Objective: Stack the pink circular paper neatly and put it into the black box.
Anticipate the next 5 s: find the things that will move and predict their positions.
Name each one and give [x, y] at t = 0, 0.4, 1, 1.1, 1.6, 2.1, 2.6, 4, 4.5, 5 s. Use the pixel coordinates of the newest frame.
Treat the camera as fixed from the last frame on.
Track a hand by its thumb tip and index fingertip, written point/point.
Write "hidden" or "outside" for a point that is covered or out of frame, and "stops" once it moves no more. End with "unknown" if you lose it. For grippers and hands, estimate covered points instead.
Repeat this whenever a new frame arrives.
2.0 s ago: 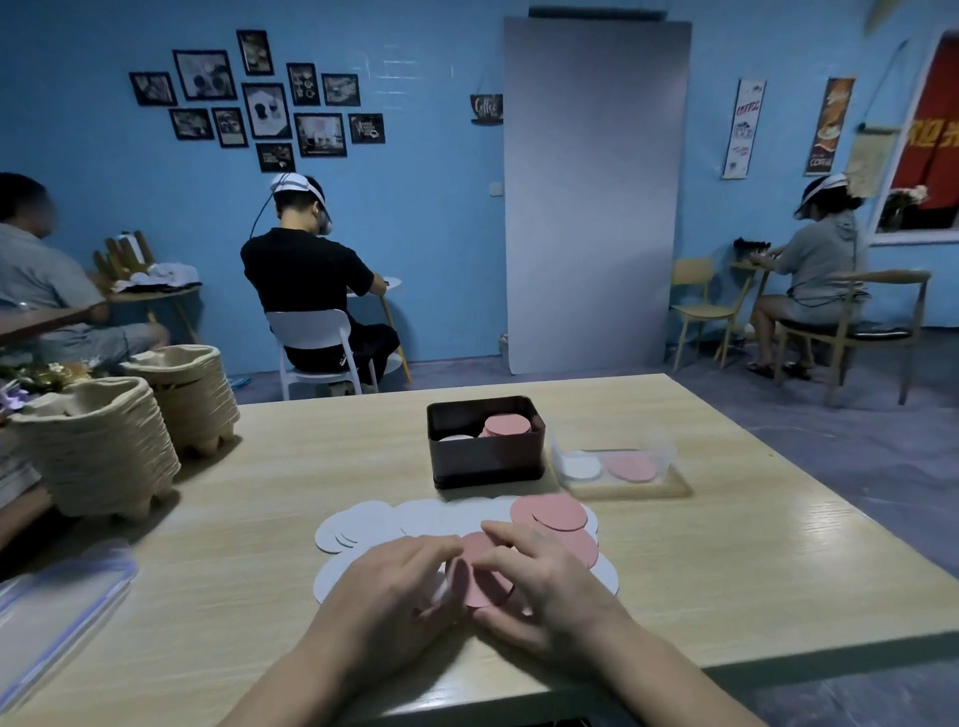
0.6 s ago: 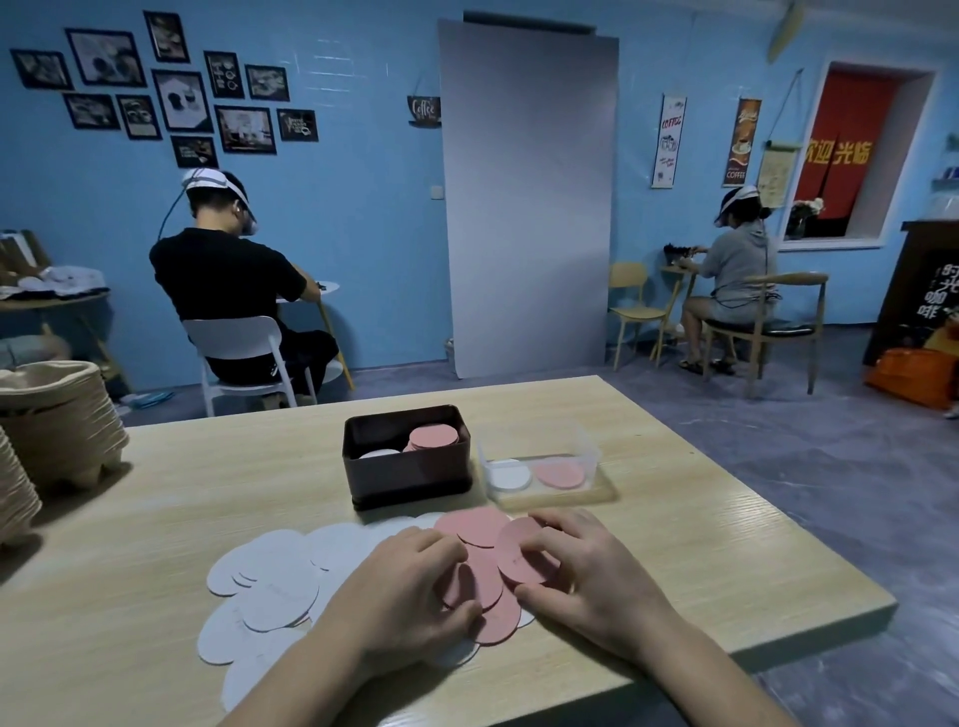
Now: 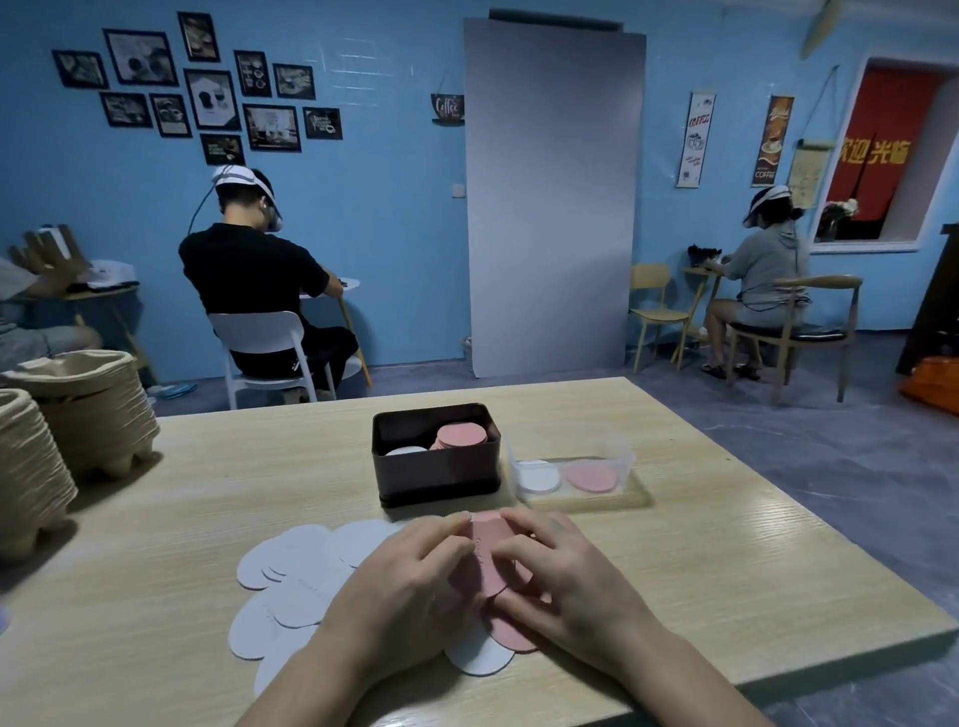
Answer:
stack of pink paper circles: [496, 552] [490, 553] [496, 557] [497, 558] [490, 553] [477, 418] [459, 419] [463, 429] stops
stack of pink paper circles: [514, 630] [514, 630] [514, 630] [514, 630] [514, 630] [514, 630] [514, 630] [516, 613] [519, 554] [524, 530]
left hand: [476, 589]/[467, 559] [471, 597]/[466, 553] [472, 597]/[473, 566] [474, 594]/[472, 569] [472, 592]/[470, 564] [425, 482]/[427, 448] [426, 496]/[429, 451] [474, 573]/[473, 567] [487, 595]/[480, 566] [493, 557]/[480, 542]
right hand: [493, 596]/[506, 569] [494, 596]/[511, 567] [491, 605]/[508, 568] [491, 607]/[511, 573] [488, 600]/[500, 564] [472, 443]/[489, 428] [455, 434]/[466, 421] [514, 663]/[506, 580] [516, 583]/[517, 538] [524, 563]/[527, 517]

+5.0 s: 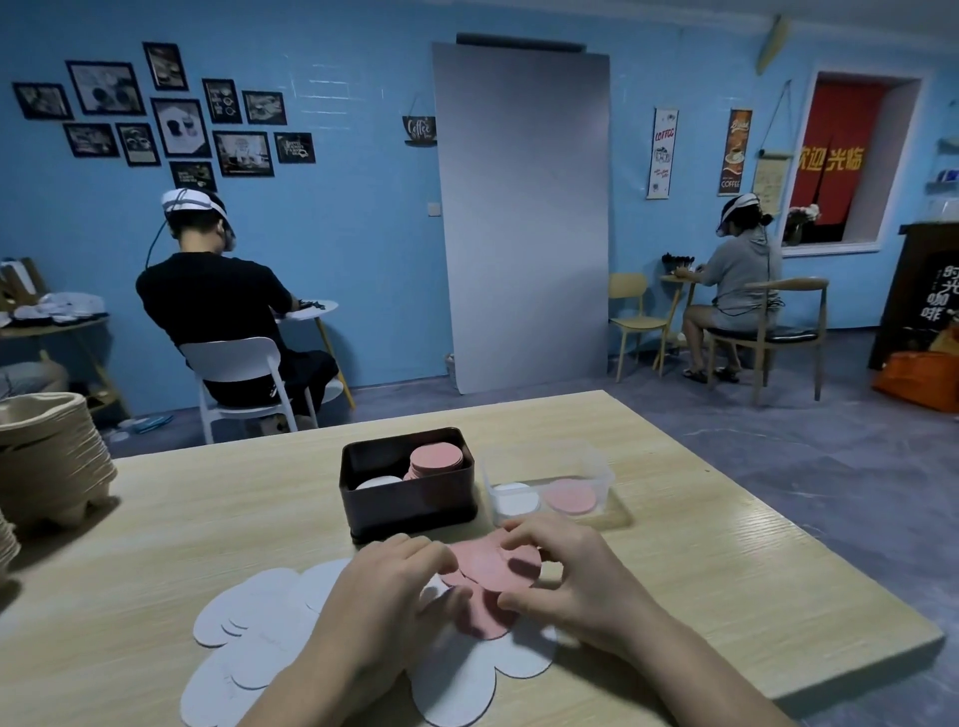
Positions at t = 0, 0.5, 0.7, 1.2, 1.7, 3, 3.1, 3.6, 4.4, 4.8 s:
stack of pink paper circles: [502, 561] [525, 562] [525, 560] [528, 561] [481, 560] [478, 572] [478, 572] [481, 571] [503, 557] [504, 553]
pink paper circle: [486, 561] [483, 561] [481, 560] [474, 562] [462, 562] hidden hidden hidden hidden hidden
pink paper circle: [482, 613] [482, 613] [482, 613] [482, 613] [482, 613] [482, 613] [482, 613] [482, 613] [466, 607] [452, 591]
left hand: [466, 596]/[453, 580] [499, 584]/[483, 538] [489, 582]/[480, 532] [486, 581]/[478, 523] [454, 602]/[447, 574] [463, 589]/[455, 577] [461, 587]/[455, 576] [461, 605]/[461, 578] [475, 642]/[477, 549] [476, 627]/[467, 545]
right hand: [498, 601]/[500, 549] [518, 596]/[522, 550] [518, 593]/[522, 549] [520, 592]/[523, 550] [476, 597]/[470, 533] [474, 615]/[487, 577] [474, 615]/[484, 572] [477, 615]/[485, 573] [489, 596]/[498, 564] [491, 590]/[498, 559]

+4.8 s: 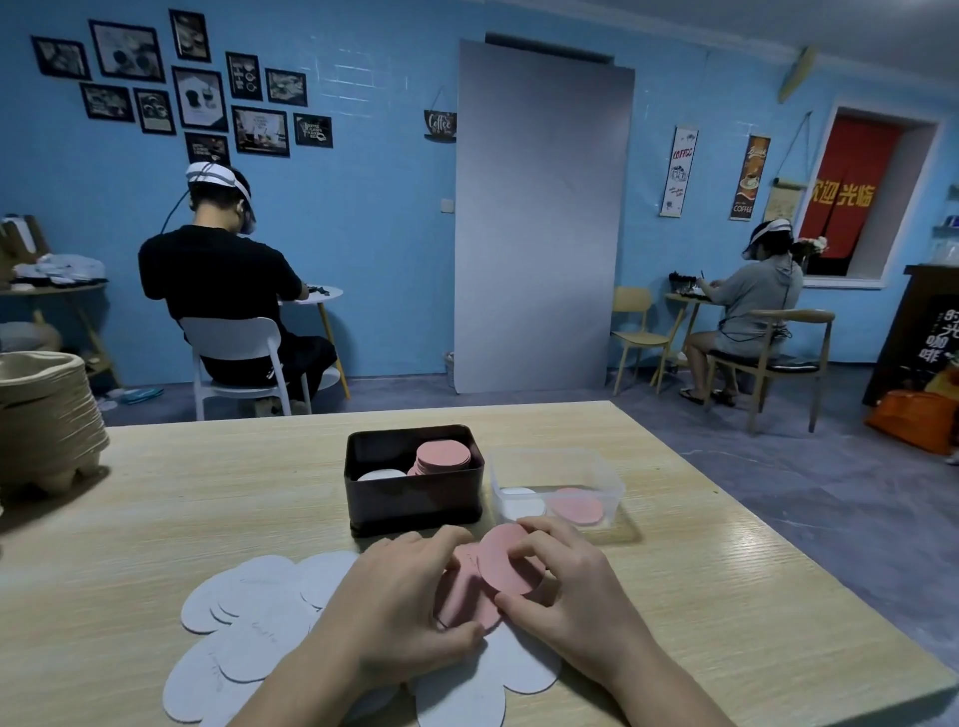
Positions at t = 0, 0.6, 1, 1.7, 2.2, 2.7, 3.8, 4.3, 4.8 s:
stack of pink paper circles: [511, 559] [490, 569] [485, 568] [488, 578] [530, 552] [529, 556] [488, 564] stops
pink paper circle: [460, 595] [462, 575] hidden hidden hidden hidden hidden hidden hidden
left hand: [482, 635]/[477, 548] [478, 608]/[453, 582] [450, 615]/[455, 566] [467, 613]/[466, 583] [472, 570]/[468, 552] [482, 584]/[471, 548] [462, 615]/[464, 564] [470, 603]/[468, 568] [471, 594]/[468, 568]
right hand: [498, 597]/[507, 565] [488, 614]/[484, 563] [492, 611]/[502, 581] [484, 626]/[501, 588] [517, 593]/[535, 564] [517, 594]/[533, 563] [487, 610]/[500, 574] [484, 615]/[501, 579] [476, 606]/[487, 570]

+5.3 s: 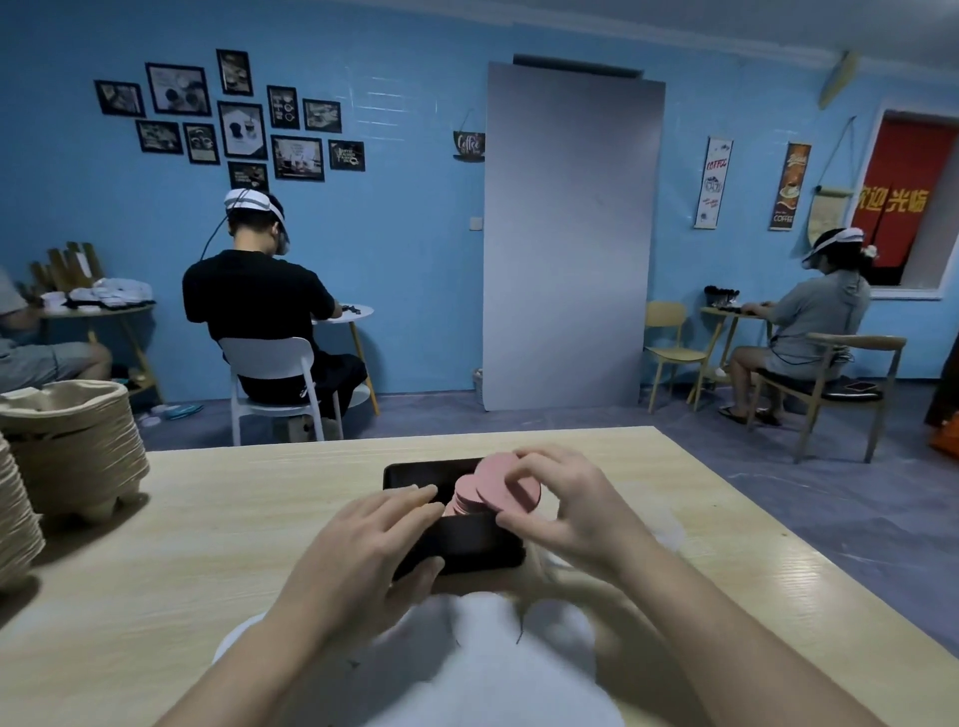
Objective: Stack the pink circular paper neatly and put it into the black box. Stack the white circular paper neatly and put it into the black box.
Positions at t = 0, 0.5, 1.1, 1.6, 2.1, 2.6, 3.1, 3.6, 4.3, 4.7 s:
stack of pink paper circles: [506, 483] [480, 478] [480, 484] stops
stack of white paper circles: [288, 713] [288, 713] [288, 713] [288, 713] [288, 713] [292, 703] [346, 647] [360, 630] [361, 624] [344, 619]
white paper circle: hidden hidden hidden hidden [279, 631] [283, 631] [279, 640] [273, 643] [306, 611] [333, 617]
left hand: [434, 561]/[437, 516] [424, 571]/[430, 514] [420, 567]/[425, 519] [313, 610]/[317, 605] [281, 637]/[297, 606] [277, 634]/[297, 606] [260, 672]/[305, 598] [246, 669]/[279, 597] [298, 649]/[298, 586] [328, 666]/[334, 586]
right hand: [502, 518]/[513, 490] [474, 493]/[489, 482] [478, 481]/[481, 477] [430, 592]/[429, 600] [336, 661]/[343, 631] outside/[298, 680] [339, 689]/[364, 641] [354, 663]/[379, 630] [352, 659]/[364, 595] [342, 660]/[359, 599]

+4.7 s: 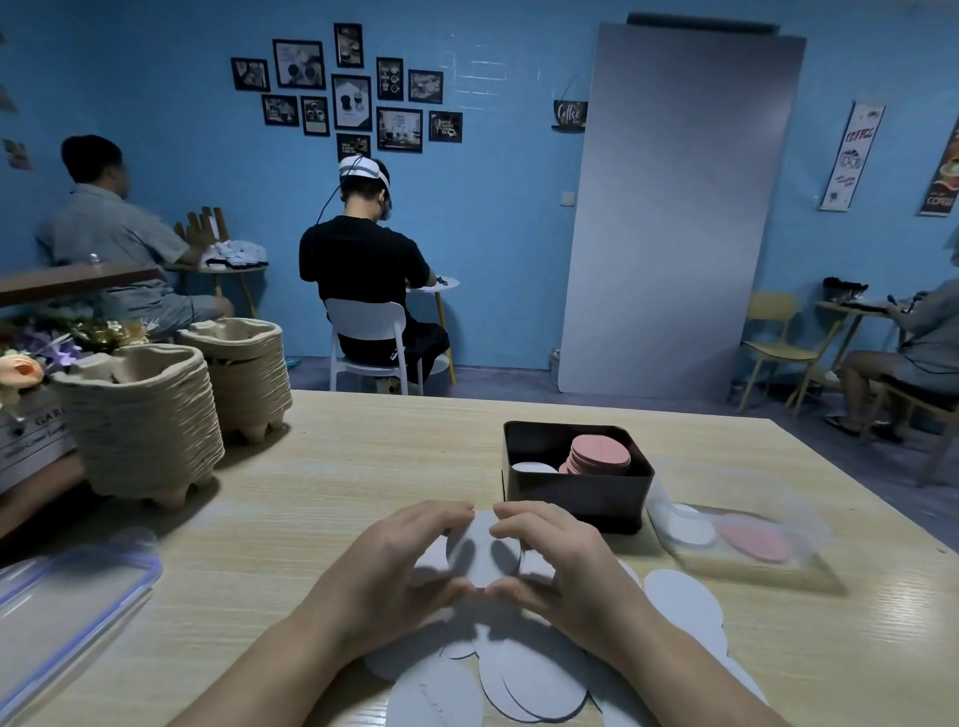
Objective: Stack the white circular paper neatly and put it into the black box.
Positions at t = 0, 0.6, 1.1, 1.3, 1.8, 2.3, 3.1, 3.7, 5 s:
white paper circle: hidden hidden [426, 562] [424, 561] [423, 560] [434, 532] [477, 545] hidden hidden
left hand: [470, 587]/[475, 518] [456, 583]/[462, 541] [445, 579]/[442, 511] [434, 586]/[436, 515] [409, 578]/[428, 523] [436, 558]/[432, 512] [466, 581]/[461, 528] [457, 583]/[461, 538] [441, 579]/[436, 539]
right hand: [484, 585]/[495, 535] [490, 593]/[493, 555] [496, 589]/[503, 559] [496, 593]/[505, 564] [497, 595]/[503, 564] [496, 593]/[501, 549] [489, 586]/[497, 554] [490, 594]/[493, 554] [494, 595]/[499, 542]

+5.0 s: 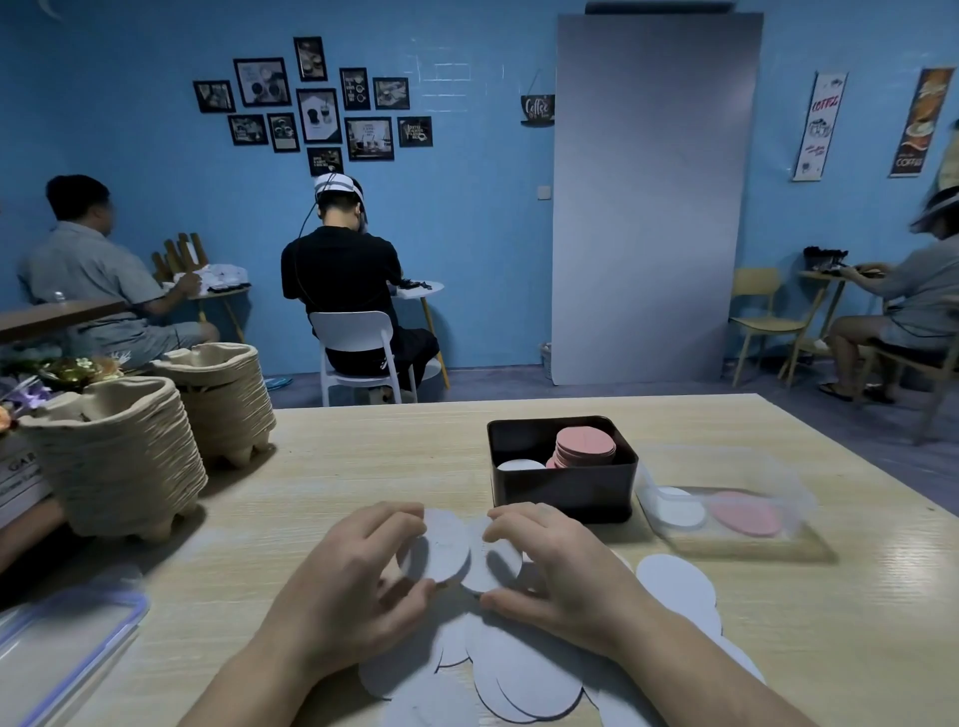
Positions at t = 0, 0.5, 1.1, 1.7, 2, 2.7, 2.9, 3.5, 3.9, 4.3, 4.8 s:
stack of white paper circles: [490, 556] [469, 551] [475, 554] [477, 566] [490, 552] [530, 425] [526, 444] [522, 460] stops
white paper circle: [436, 546] [464, 551] hidden hidden hidden hidden hidden hidden hidden hidden hidden
left hand: [429, 587]/[422, 547] [453, 600]/[449, 536] [464, 596]/[455, 545] [472, 609]/[459, 546] [481, 593]/[474, 518] [507, 515]/[505, 465] [507, 514]/[505, 467] [506, 518]/[506, 466] [463, 512]/[466, 494] [396, 606]/[398, 596] [369, 581]/[386, 579]
right hand: [484, 597]/[486, 543] [479, 593]/[492, 562] [475, 594]/[490, 561] [468, 609]/[484, 567] [486, 590]/[499, 555] [531, 449]/[543, 427] [523, 465]/[534, 442] [518, 454]/[529, 436] [526, 466]/[539, 470] [462, 606]/[468, 595] [448, 639]/[401, 646]

